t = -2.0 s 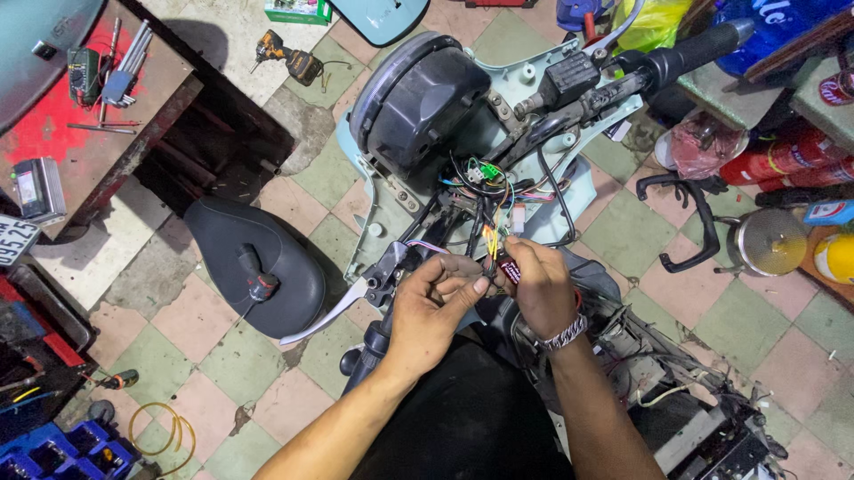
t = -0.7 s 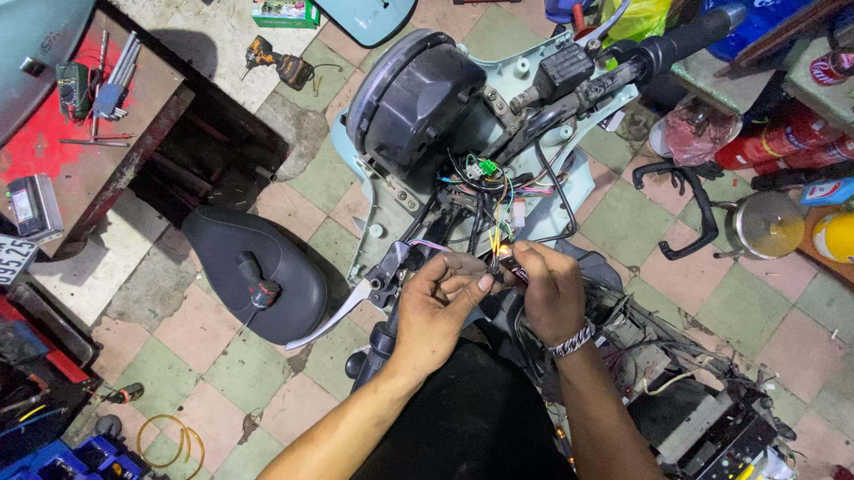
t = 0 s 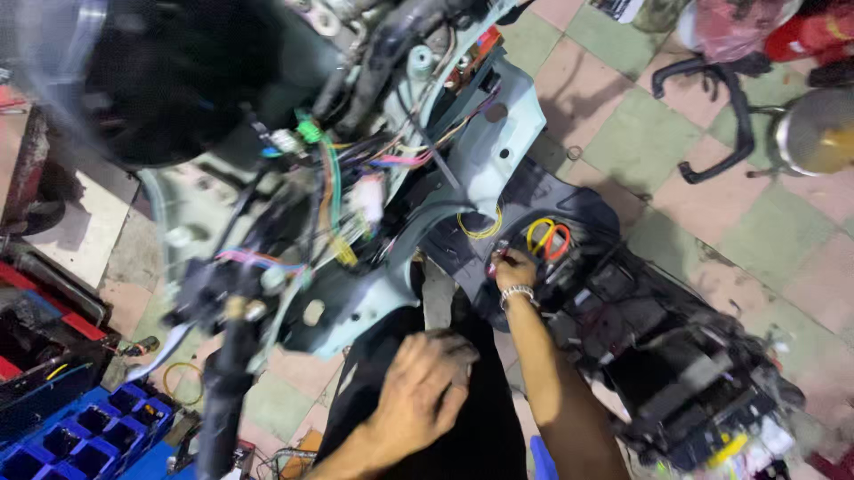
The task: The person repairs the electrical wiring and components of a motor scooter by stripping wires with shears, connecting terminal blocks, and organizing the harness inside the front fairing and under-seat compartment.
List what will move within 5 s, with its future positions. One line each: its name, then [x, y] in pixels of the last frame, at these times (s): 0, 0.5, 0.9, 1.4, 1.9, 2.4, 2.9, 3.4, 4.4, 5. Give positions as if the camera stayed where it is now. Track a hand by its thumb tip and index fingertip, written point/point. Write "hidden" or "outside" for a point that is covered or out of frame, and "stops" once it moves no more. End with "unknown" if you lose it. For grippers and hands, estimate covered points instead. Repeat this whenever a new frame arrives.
dark red lighter: [496, 260] hidden hidden hidden hidden [462, 238] stops
light blue handlebar cover with speedometer: [427, 227] [417, 227] [417, 293] [392, 302] [228, 160] [240, 168] stops
left hand: [462, 382]/[469, 356] [427, 352]/[435, 315] [408, 353]/[412, 326] [208, 385]/[193, 319] [72, 350]/outside [432, 366]/[430, 350] [437, 358]/[429, 339] [432, 364]/[428, 350] [549, 342]/[541, 332] [561, 342]/[567, 329]
right hand: [496, 253]/[502, 251] [465, 216]/[448, 218] [479, 234]/[448, 232] [463, 291]/[460, 232] [402, 228]/[419, 245] [423, 83]/[419, 95] [421, 83]/[417, 96] [417, 94]/[412, 108] [501, 402]/[502, 395] [558, 470]/[563, 461]

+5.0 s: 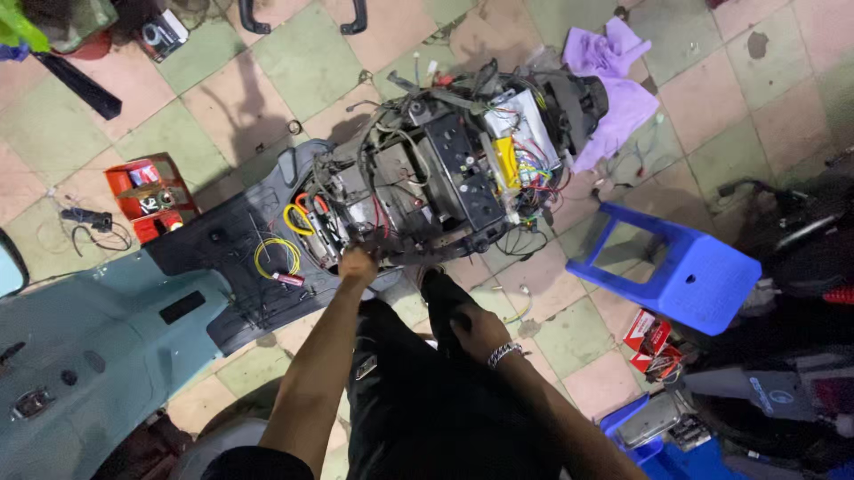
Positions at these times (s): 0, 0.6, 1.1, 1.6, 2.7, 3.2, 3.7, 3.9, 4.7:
red battery wire: [379, 213] [372, 211] [366, 209] [368, 196] [379, 192] [377, 198] [374, 199] [370, 211] [373, 238]
black power cable with red lead: [371, 253] [341, 237] [346, 244] [335, 236] [345, 236] [342, 238] [346, 239] [346, 244] [340, 245]
left hand: [380, 247]/[374, 235] [340, 242]/[337, 239] [234, 206]/[242, 218] [313, 240]/[321, 228] [297, 234]/[298, 242] [334, 243]/[335, 236] [339, 247]/[337, 238] stops
right hand: [453, 323]/[458, 310] [350, 230]/[349, 226] [357, 216]/[363, 215] [355, 209]/[362, 214] [364, 205]/[369, 210] [367, 210]/[368, 205] [366, 212]/[365, 205] [365, 221]/[361, 212] [355, 240]/[354, 232]

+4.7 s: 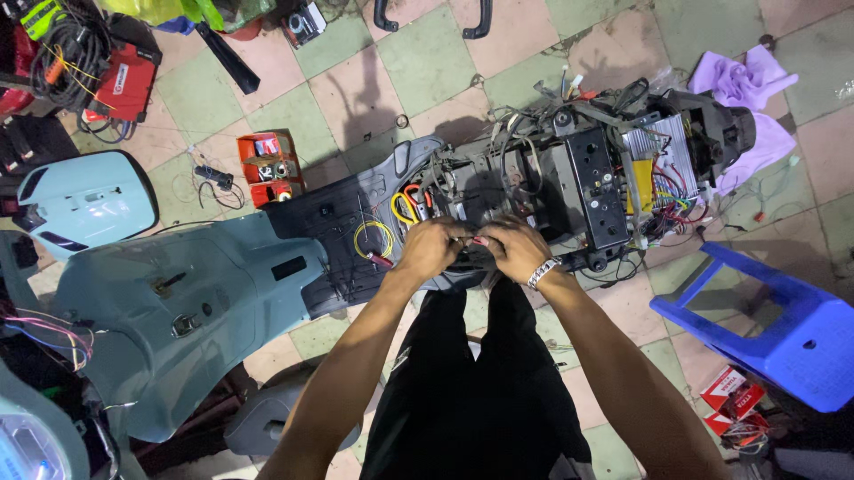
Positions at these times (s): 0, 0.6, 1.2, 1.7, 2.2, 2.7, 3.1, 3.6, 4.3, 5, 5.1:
red battery wire: [486, 240] [480, 240] [477, 245] [476, 213] stops
black power cable with red lead: [467, 241] [468, 250] [467, 249] [457, 257] [451, 263] hidden hidden hidden hidden hidden hidden
left hand: [462, 246]/[470, 237] [468, 252]/[469, 246] [466, 252]/[470, 247] [437, 248]/[435, 244] [405, 264]/[415, 280] [286, 310]/[310, 327] [116, 250]/[134, 236] outside stops
right hand: [483, 239]/[481, 232] [487, 251]/[474, 244] [485, 251]/[476, 245] [472, 262]/[468, 243] [495, 288]/[494, 281] [142, 233]/[86, 222] [24, 166]/outside [63, 145]/[46, 140] [3, 173]/outside [16, 161]/outside [12, 161]/outside

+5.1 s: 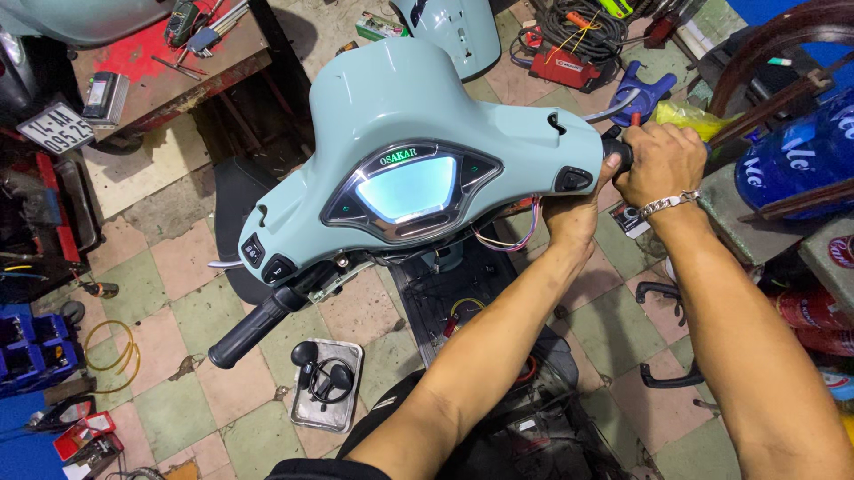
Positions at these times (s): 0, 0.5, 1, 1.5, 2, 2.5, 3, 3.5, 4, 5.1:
left hand: [616, 164]/[587, 153] [615, 163]/[586, 150] [617, 163]/[592, 152] [581, 267]/[584, 261] outside outside outside outside outside outside
right hand: [626, 160]/[628, 148] [624, 159]/[626, 147] [630, 159]/[633, 145] [539, 363]/[552, 359] outside outside outside outside outside outside

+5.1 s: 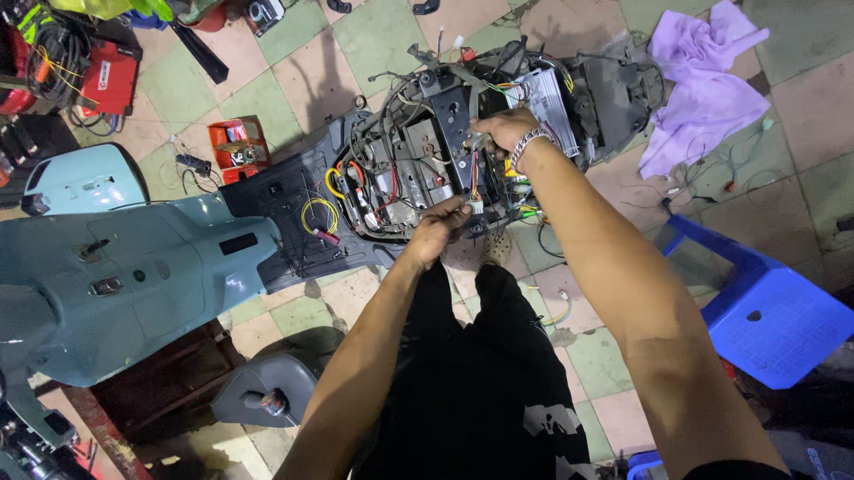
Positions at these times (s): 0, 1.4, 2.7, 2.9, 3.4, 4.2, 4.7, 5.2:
left hand: [469, 209]/[472, 213] [463, 214]/[468, 206] [473, 218]/[462, 210] [473, 219]/[459, 209] [472, 221]/[453, 203] [472, 216]/[464, 200] stops
right hand: [472, 121]/[477, 135] [496, 172]/[492, 168] [483, 191]/[485, 188] [480, 192]/[486, 189] [476, 184]/[489, 175] [481, 200]/[484, 193] [473, 201]/[477, 195] [484, 192]/[483, 195]

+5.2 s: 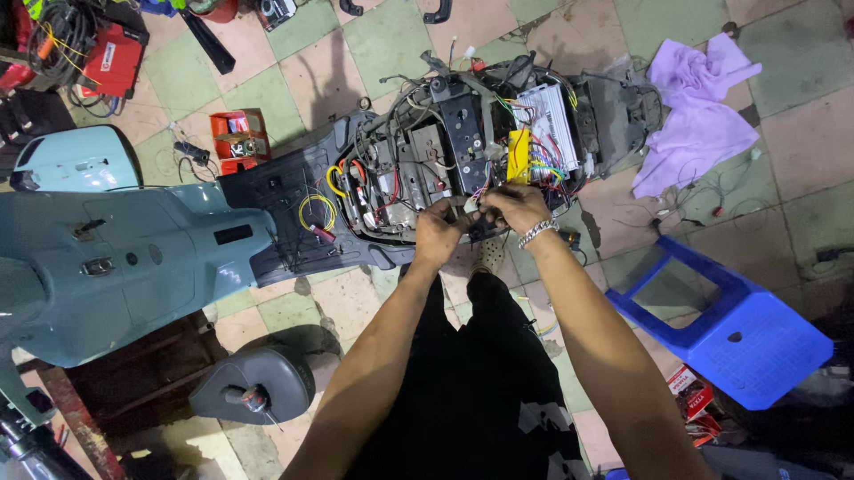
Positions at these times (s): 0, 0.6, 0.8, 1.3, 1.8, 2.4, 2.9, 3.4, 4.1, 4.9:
light blue handlebar cover with speedometer: hidden hidden hidden outside outside outside [112, 242] [108, 238] [123, 228] [123, 228]
multicolored wire bundle with pale plug: hidden hidden hidden hidden hidden [26, 305] [32, 309] [57, 288] [117, 268] [125, 268]
left hand: [472, 218]/[466, 204] [475, 219]/[470, 209] [471, 215]/[467, 206] [405, 249]/[411, 251] outside outside outside outside outside outside
right hand: [485, 197]/[484, 200] [496, 182]/[494, 185] [494, 182]/[492, 186] [453, 215]/[468, 187] [105, 344]/[95, 327] [6, 277]/[24, 254] [59, 245]/[79, 229] [63, 236]/[86, 225] [89, 227]/[111, 224] [85, 220]/[108, 224]

